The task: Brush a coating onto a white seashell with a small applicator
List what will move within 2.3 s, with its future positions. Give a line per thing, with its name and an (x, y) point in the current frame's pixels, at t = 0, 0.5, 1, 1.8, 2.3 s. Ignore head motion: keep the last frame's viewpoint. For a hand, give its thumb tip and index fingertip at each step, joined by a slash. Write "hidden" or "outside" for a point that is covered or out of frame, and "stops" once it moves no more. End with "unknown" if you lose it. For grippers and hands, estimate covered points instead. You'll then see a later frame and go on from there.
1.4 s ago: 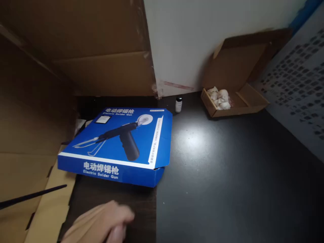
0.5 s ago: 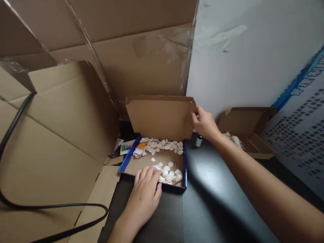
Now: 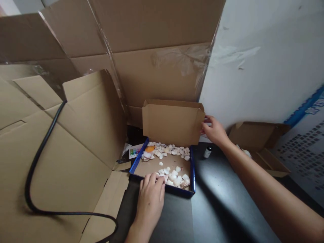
blue cardboard box with hinged lid: (167, 155) (160, 152) (160, 151) (164, 152) (164, 146)
left hand: (161, 184)/(165, 184) (163, 186)/(165, 180) (161, 187)/(163, 189) (167, 187)/(169, 180) (159, 172)/(165, 173)
right hand: (202, 123)/(201, 118) (212, 156)/(216, 133) (195, 119)/(197, 120) (199, 119)/(204, 109) (195, 116)/(193, 117)

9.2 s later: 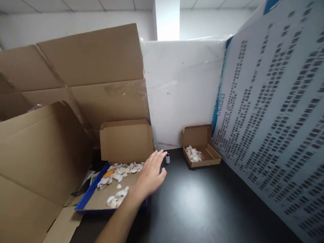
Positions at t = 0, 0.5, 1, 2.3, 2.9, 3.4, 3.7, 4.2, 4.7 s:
black cap with applicator brush: (168, 155) (168, 155) (168, 155) (168, 157) (168, 157) (168, 156) (170, 154) (174, 148) (175, 147)
left hand: (162, 169)/(167, 153) (194, 173)/(195, 174) (133, 182)/(136, 181) (170, 163)/(169, 162) (169, 163)/(170, 163) (168, 163)/(168, 162) (169, 164)/(169, 162) (169, 162)/(168, 161) (169, 161)/(168, 160)

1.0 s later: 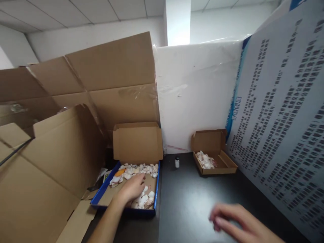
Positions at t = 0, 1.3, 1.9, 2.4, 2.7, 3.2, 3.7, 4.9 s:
black cap with applicator brush: (177, 159) (178, 161) (178, 161) (178, 160) (180, 158) (184, 152) stops
left hand: (143, 184)/(145, 183) (179, 168)/(178, 166) (179, 167)/(179, 167) (177, 168)/(178, 166) (178, 168)/(178, 166) (179, 166)/(178, 165) (178, 165)/(177, 164) (178, 165)/(176, 163)
right hand: (213, 217)/(210, 222) (178, 162)/(174, 161) (176, 162)/(176, 161) (177, 162)/(177, 159) (182, 161)/(177, 160) (186, 155)/(182, 153) (186, 154)/(182, 151) (186, 151)/(185, 152)

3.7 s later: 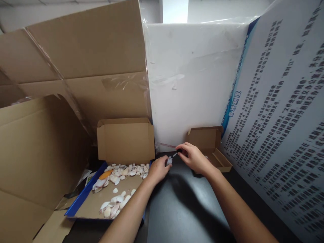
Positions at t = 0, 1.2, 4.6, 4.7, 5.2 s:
black cap with applicator brush: (179, 151) (180, 151) (214, 163) (202, 169) (192, 179)
left hand: (171, 165)/(170, 163) (171, 165)/(169, 163) (135, 182)/(137, 183) (134, 189)/(135, 189) (135, 176)/(137, 176)
right hand: (180, 153)/(175, 151) (180, 151)/(179, 152) (223, 163)/(217, 167) (207, 167)/(206, 168) (195, 178)/(197, 179)

